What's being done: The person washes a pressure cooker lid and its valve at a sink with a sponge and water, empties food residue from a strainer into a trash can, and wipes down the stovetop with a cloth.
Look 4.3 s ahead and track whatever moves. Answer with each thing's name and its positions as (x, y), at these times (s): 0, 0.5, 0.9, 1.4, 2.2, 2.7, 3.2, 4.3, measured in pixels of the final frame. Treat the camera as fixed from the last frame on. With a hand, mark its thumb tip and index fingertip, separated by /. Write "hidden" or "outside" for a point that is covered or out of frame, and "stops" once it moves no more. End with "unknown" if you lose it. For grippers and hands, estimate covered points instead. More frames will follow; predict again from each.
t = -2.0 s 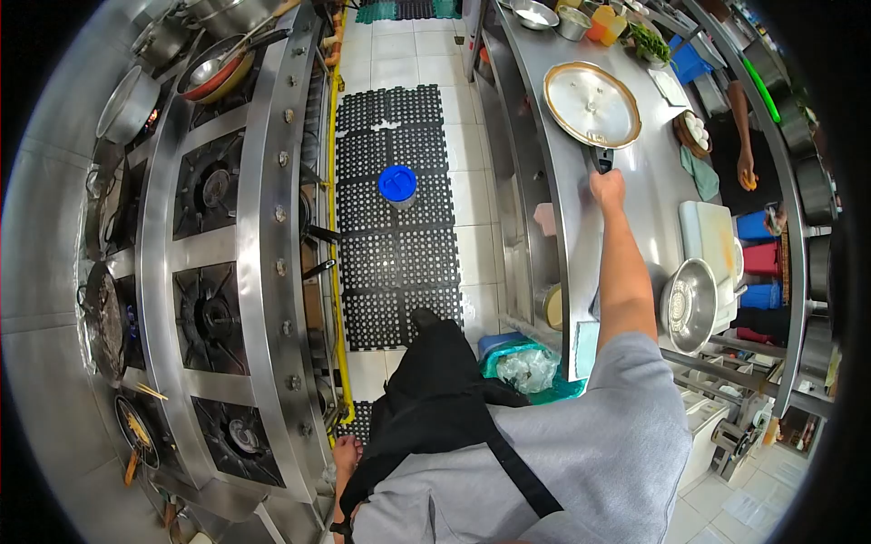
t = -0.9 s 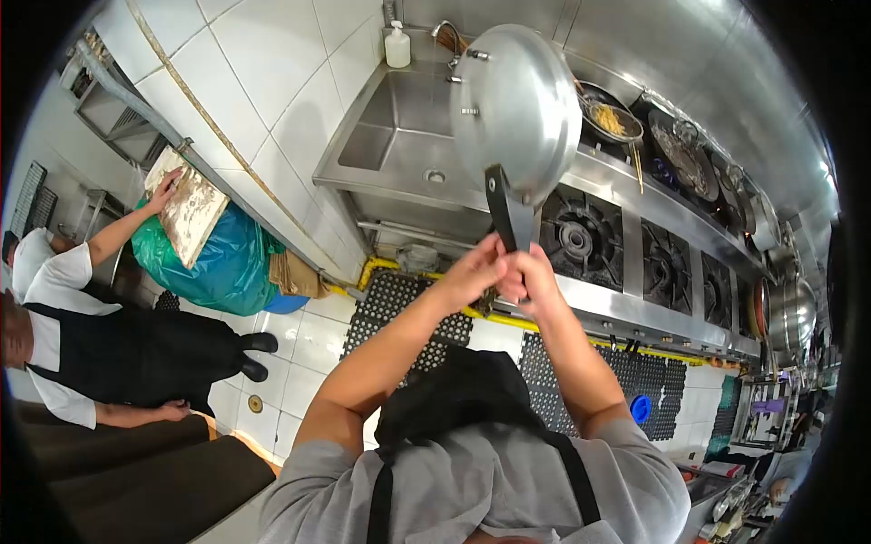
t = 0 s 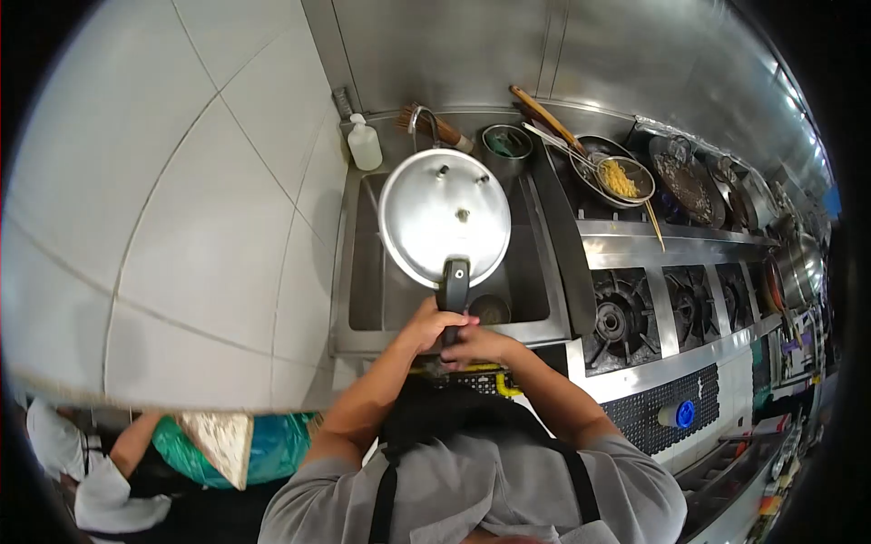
metal pressure cooker lid with black handle: (445, 219) (405, 226) (411, 209) (430, 189) (425, 200) (412, 189) (407, 186) (395, 182)
green scouring sponge: (505, 143) (505, 143) (505, 143) (506, 148) hidden hidden (399, 165) (429, 177)
left hand: (464, 317)/(465, 309) (413, 294)/(402, 301) (414, 273)/(403, 277) (427, 245)/(424, 246) (425, 258)/(422, 261) (415, 250)/(412, 255) (414, 248)/(408, 250) (409, 244)/(407, 244)
right hand: (450, 350)/(452, 353) (448, 186)/(458, 190) (429, 127)/(437, 147) (496, 149)/(498, 150) (397, 182)/(410, 165) (388, 172)/(402, 161) (376, 177)/(395, 159) (417, 190)/(424, 172)

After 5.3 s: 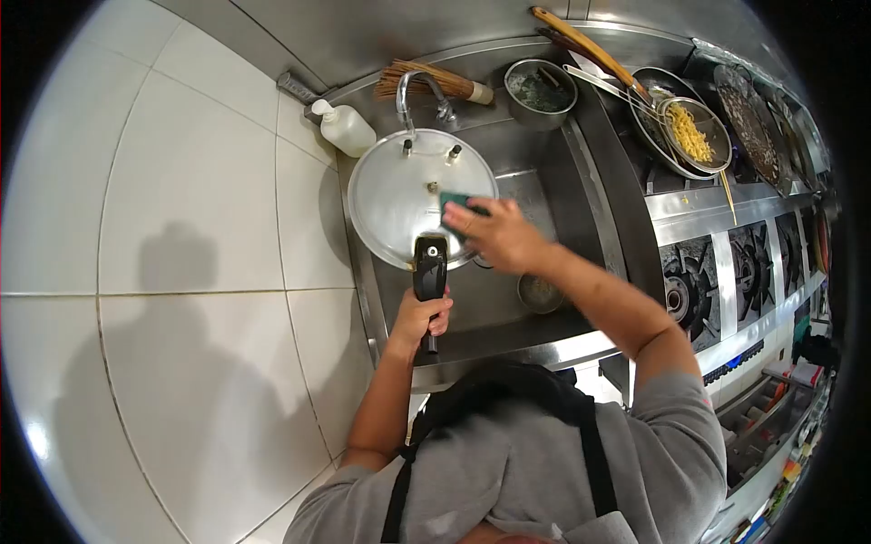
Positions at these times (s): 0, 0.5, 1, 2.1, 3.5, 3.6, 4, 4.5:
metal pressure cooker lid with black handle: (423, 201) (414, 200) (405, 203) (423, 210) (384, 210) (382, 209) (391, 196) (459, 225)
green scouring sponge: (460, 212) (426, 179) (408, 195) (473, 167) (448, 191) (448, 224) (455, 218) (451, 154)
left hand: (451, 300)/(448, 295) (455, 297)/(449, 309) (449, 296)/(443, 304) (445, 290)/(448, 285) (433, 298)/(435, 290) (433, 296)/(435, 288) (436, 289)/(437, 281) (465, 330)/(462, 322)
right hand: (472, 241)/(450, 212) (409, 208)/(424, 179) (398, 218)/(417, 191) (472, 183)/(480, 166) (453, 208)/(451, 197) (454, 229)/(454, 214) (463, 219)/(461, 203) (458, 152)/(448, 146)

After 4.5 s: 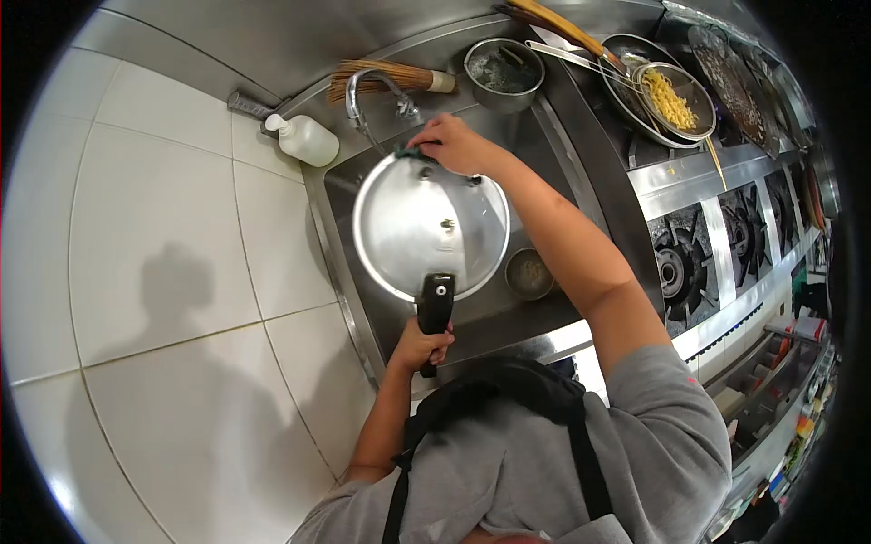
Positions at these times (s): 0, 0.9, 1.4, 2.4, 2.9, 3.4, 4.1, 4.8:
metal pressure cooker lid with black handle: (431, 227) (446, 217) (440, 208) (465, 226) (399, 203) (405, 193) (402, 191) (416, 193)
green scouring sponge: (414, 154) (399, 264) (392, 238) (413, 218) (352, 169) (355, 207) (500, 69) (400, 165)
left hand: (451, 335)/(448, 327) (452, 324)/(443, 322) (449, 316)/(438, 316) (464, 324)/(454, 326) (432, 298)/(426, 300) (434, 286)/(428, 288) (425, 286)/(423, 283) (442, 291)/(439, 286)
right hand: (421, 150)/(409, 145) (435, 271)/(419, 275) (421, 225)/(401, 227) (441, 217)/(423, 221) (372, 194)/(359, 169) (380, 209)/(361, 198) (490, 77)/(483, 72) (389, 131)/(392, 110)

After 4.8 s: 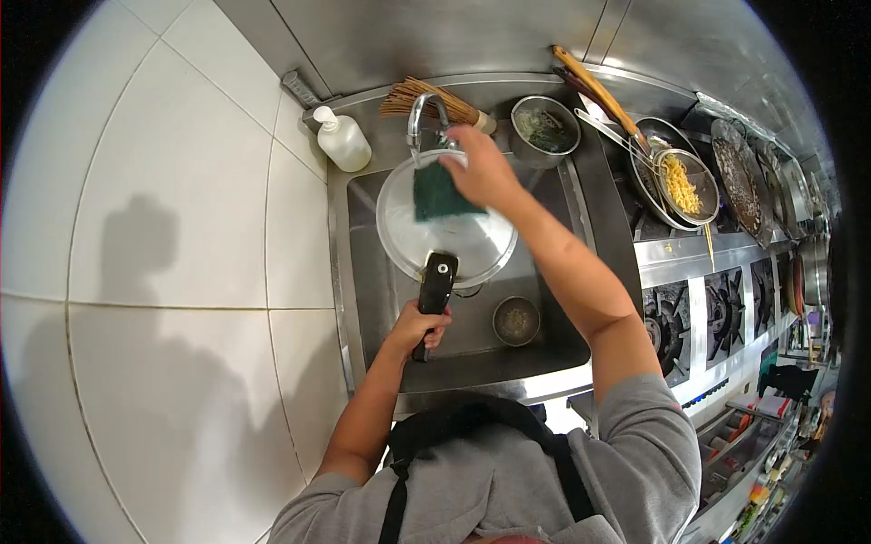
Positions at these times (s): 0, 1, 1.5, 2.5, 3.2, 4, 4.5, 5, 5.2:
metal pressure cooker lid with black handle: (446, 222) (418, 223) (405, 226) (408, 232) (414, 237) (399, 238) (430, 210) (442, 201) (432, 198)
green scouring sponge: (444, 192) (435, 191) (441, 229) (462, 180) (434, 188) (425, 225) (522, 213) (512, 219) (500, 218)
left hand: (450, 319)/(446, 314) (439, 324)/(432, 327) (433, 324)/(430, 322) (425, 344)/(421, 337) (432, 344)/(427, 339) (425, 334)/(421, 331) (433, 315)/(434, 309) (429, 308)/(425, 298) (421, 304)/(414, 296)
right hand: (443, 158)/(450, 139) (403, 212)/(442, 188) (426, 256)/(462, 215) (439, 166)/(435, 152) (439, 195)/(435, 197) (436, 227)/(435, 223) (535, 192)/(522, 190) (517, 183)/(492, 186) (505, 180)/(484, 185)

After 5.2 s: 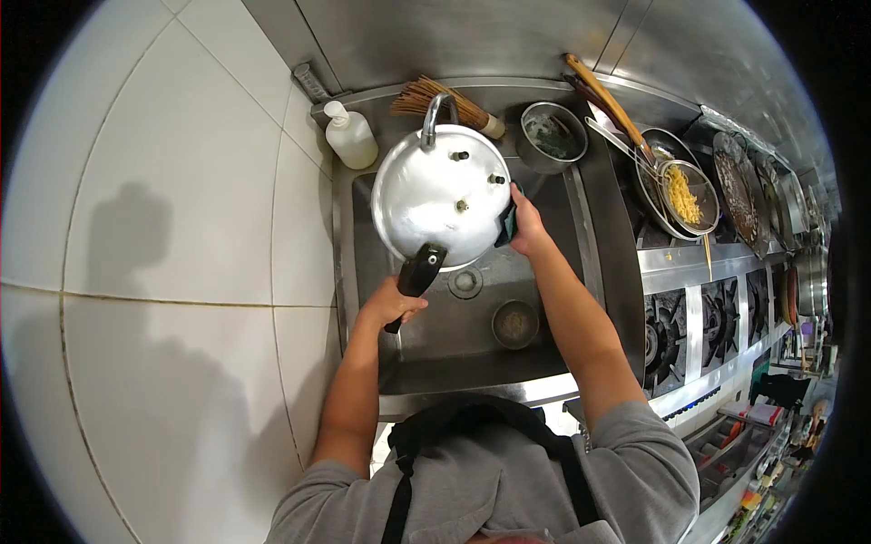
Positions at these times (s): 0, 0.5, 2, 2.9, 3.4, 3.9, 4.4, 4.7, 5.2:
metal pressure cooker lid with black handle: (441, 199) (447, 234) (447, 236) (426, 235) (425, 228) (426, 236) (422, 235) (450, 242) (458, 245)
green scouring sponge: (506, 222) (515, 215) (389, 237) (416, 233) (430, 209) (425, 219) (451, 217) (403, 215) (404, 215)
left hand: (427, 304)/(420, 296) (390, 310)/(379, 295) (438, 331)/(427, 311) (430, 333)/(416, 319) (428, 331)/(415, 315) (429, 336)/(415, 320) (428, 340)/(413, 321) (445, 348)/(430, 324) (452, 352)/(437, 333)
right hand: (513, 184)/(492, 188) (498, 171)/(485, 184) (385, 266)/(399, 219) (383, 247)/(418, 215) (407, 228)/(436, 197) (415, 232)/(443, 202) (467, 228)/(466, 209) (426, 199)/(420, 191) (422, 209)/(424, 203)

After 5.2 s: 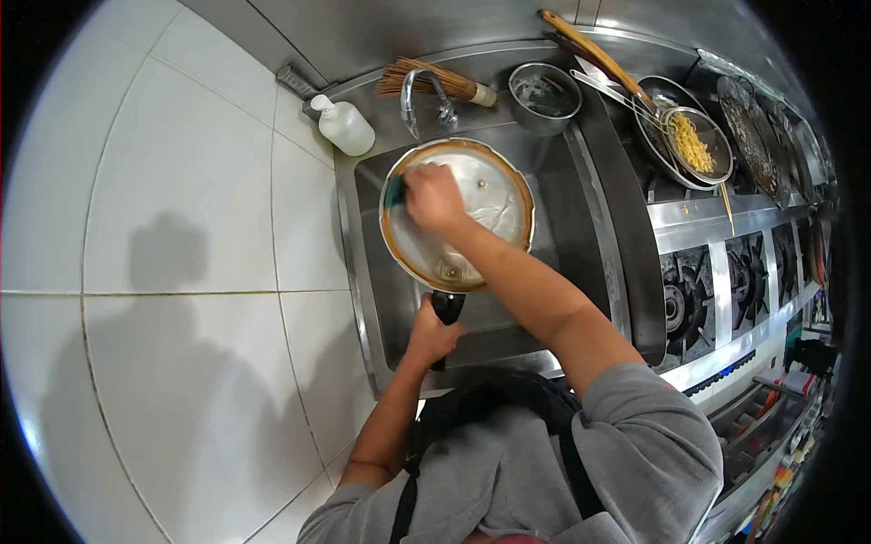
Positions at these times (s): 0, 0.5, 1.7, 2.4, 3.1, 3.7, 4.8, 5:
metal pressure cooker lid with black handle: (456, 215) (454, 222) (459, 224) (451, 193) (449, 193) (456, 184) (422, 205) (414, 209)
green scouring sponge: (396, 192) (426, 175) (410, 202) (512, 84) (531, 91) stops
left hand: (459, 323)/(444, 305) (455, 326)/(440, 308) (453, 322)/(440, 303) (428, 277)/(414, 256) (442, 288)/(429, 268) (431, 269)/(413, 250) (360, 234)/(386, 222) (355, 238)/(381, 226)
right hand: (416, 184)/(416, 178) (435, 169)/(437, 168) (425, 198)/(414, 188) (529, 96)/(529, 88) (425, 212)/(415, 179) (485, 186)/(482, 174) (487, 164)/(462, 175) (468, 162)/(467, 179)

